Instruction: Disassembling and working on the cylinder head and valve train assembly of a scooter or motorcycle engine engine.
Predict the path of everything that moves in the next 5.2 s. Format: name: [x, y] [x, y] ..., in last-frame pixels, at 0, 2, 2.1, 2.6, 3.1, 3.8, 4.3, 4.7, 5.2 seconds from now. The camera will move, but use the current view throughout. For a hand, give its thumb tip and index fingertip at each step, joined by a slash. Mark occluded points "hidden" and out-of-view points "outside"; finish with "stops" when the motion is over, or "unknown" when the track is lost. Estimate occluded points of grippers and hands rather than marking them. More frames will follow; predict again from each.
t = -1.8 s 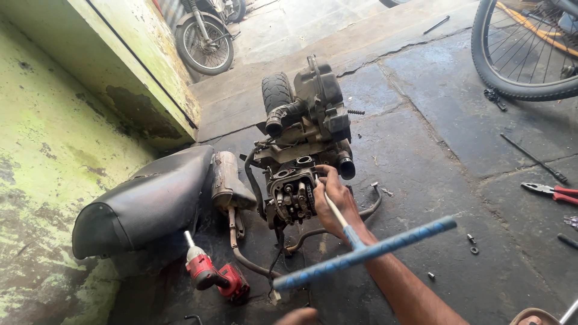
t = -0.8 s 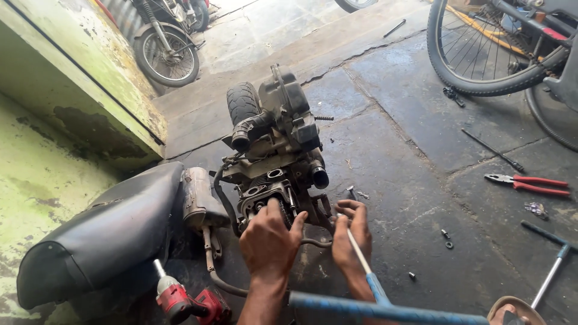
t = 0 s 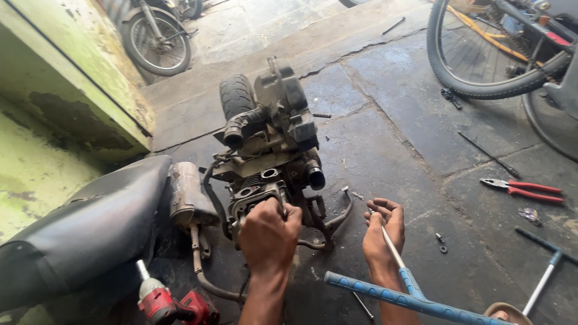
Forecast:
blue T-handle socket wrench: [409, 281] [354, 285] [348, 290] [334, 299] [323, 303] stops
long steel bolt: [363, 305] [363, 305] [363, 305] [363, 305] [346, 290] [355, 293] [355, 293] [357, 293] [389, 276]
left hand: [287, 204]/[279, 214] [297, 310]/[301, 316] [292, 303]/[296, 308] [275, 294]/[285, 303] [298, 320]/outside outside outside stops
right hand: [378, 214]/[376, 203] [355, 305]/[358, 306] [351, 311]/[357, 311] [336, 316]/[344, 311] [347, 292]/[352, 290] [375, 283]/[381, 278] [373, 292]/[381, 284] [358, 307]/[369, 298] [396, 288]/[403, 285]

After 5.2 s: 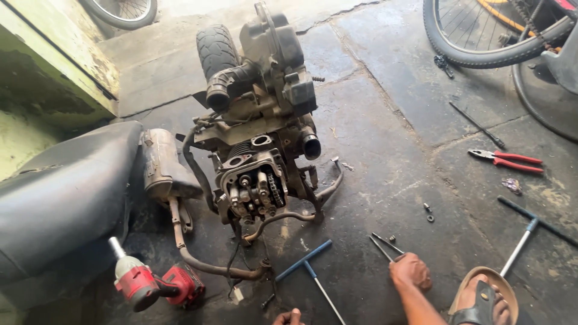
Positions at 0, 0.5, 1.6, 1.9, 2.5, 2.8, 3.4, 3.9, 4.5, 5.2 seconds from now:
grey T-handle socket wrench: [518, 246] [518, 246] [521, 247] [508, 228] [482, 149] [446, 158] [391, 160] [383, 161] [381, 172] [385, 174]
long steel bolt: [383, 251] [381, 237] [401, 250] stops
left hand: [295, 307]/[294, 315] [295, 305]/[296, 311] [299, 176]/[264, 152] [300, 179]/[265, 154] [312, 186]/[268, 161] [313, 183]/[270, 159] [314, 188]/[270, 159] [311, 188]/[268, 160] [269, 175]/[233, 152] [216, 151]/[215, 160]
right hand: [392, 264]/[398, 261] [381, 240]/[387, 238] [498, 222]/[511, 229] [493, 230]/[496, 235] [556, 110]/[497, 115] [539, 118]/[516, 140] [462, 117]/[458, 128] [442, 118]/[435, 123] [412, 146]/[419, 162] [415, 135]/[435, 158]

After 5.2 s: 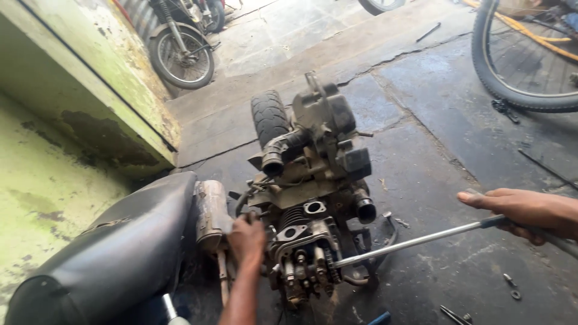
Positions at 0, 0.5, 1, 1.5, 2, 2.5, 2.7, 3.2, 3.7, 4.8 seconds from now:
grey T-handle socket wrench: [432, 237] [431, 237] [427, 232] [422, 234] [422, 237] [428, 240] [416, 246] [415, 253] [424, 253] [436, 244]
left hand: [249, 210]/[248, 218] [258, 204]/[261, 207] [263, 204]/[272, 216] [261, 202]/[270, 216] [259, 204]/[267, 211] [457, 158]/[426, 161] [508, 179]/[477, 195] [508, 179]/[506, 185] [519, 173]/[522, 186] [438, 249]/[434, 250]
right hand: [464, 194]/[491, 218] [459, 203]/[487, 222] [458, 197]/[481, 212] [466, 204]/[476, 210] [469, 205]/[478, 211] [455, 216]/[484, 228] [466, 231]/[478, 215] [479, 222]/[500, 210] [478, 221]/[498, 215] [460, 224]/[452, 214]

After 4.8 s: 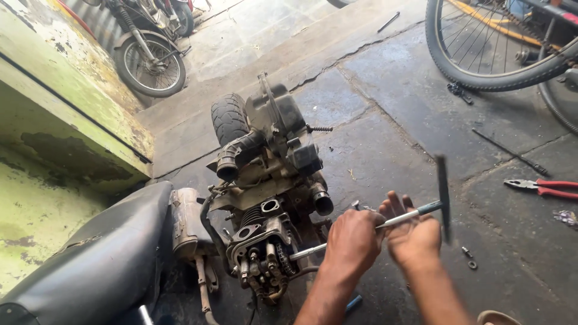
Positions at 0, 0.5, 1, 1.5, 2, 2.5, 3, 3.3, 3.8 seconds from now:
grey T-handle socket wrench: [386, 223] [387, 221] [384, 213] [382, 211] [384, 212] [386, 212] [381, 213] [380, 216] [386, 221]
left hand: [383, 228]/[382, 229] [386, 220]/[385, 222] [380, 214]/[377, 217] [382, 215]/[372, 212] [382, 218]/[373, 216] [383, 220]/[369, 212] [378, 228]/[364, 221] [368, 226]/[359, 223] [373, 237]/[357, 222]
right hand: [409, 201]/[401, 193] [420, 195]/[396, 185] [397, 198]/[380, 186] [407, 199]/[394, 185] [410, 197]/[396, 184] [406, 201]/[395, 186] [401, 206]/[391, 189] [389, 205]/[388, 205] [394, 211]/[384, 201]

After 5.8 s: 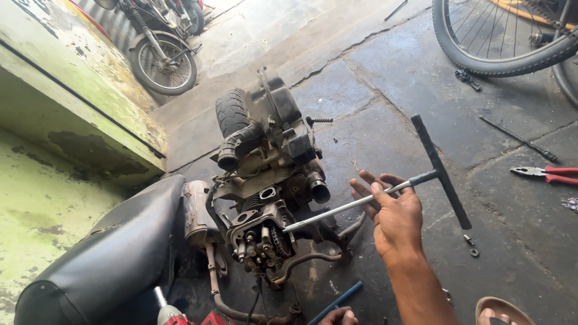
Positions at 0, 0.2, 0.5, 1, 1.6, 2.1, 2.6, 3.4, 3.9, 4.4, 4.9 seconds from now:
grey T-handle socket wrench: [372, 198] [368, 198] [365, 194] [340, 208] [344, 201] [362, 196] [366, 191] [372, 190] [373, 197] [366, 191] [367, 185]
right hand: [378, 186]/[383, 177] [375, 187]/[379, 177] [369, 185]/[373, 174] [363, 188]/[365, 185] [403, 186]/[382, 194] [432, 139]/[422, 181] [445, 138]/[405, 143] [409, 179]/[397, 166] [389, 178]/[382, 170] [388, 179]/[380, 167] [377, 180]/[370, 168]

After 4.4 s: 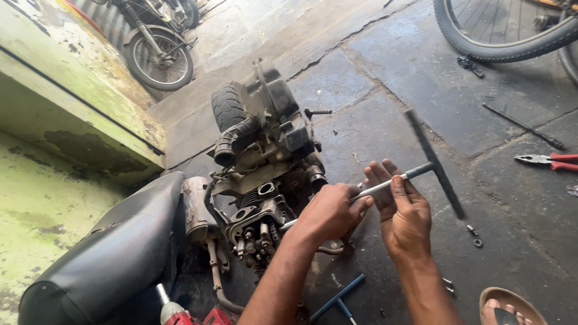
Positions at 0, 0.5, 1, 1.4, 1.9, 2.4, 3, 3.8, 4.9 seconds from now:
grey T-handle socket wrench: [373, 190] [374, 182] [378, 188] [374, 191] [378, 190] [379, 191] [381, 182] [386, 183] [457, 241]
left hand: [369, 198]/[361, 195] [364, 192]/[351, 190] [364, 199]/[350, 195] [350, 196]/[345, 194] [342, 195]/[340, 195] [341, 198]/[337, 197] [313, 217]/[313, 202] [294, 217]/[285, 213] [379, 319]/[379, 316]
right hand: [396, 177]/[387, 164] [384, 178]/[376, 165] [389, 174]/[383, 162] [380, 182]/[377, 176] [375, 187]/[369, 183] [376, 183]/[366, 181] [362, 184]/[344, 182] [365, 187]/[348, 182] [451, 233]/[447, 230]

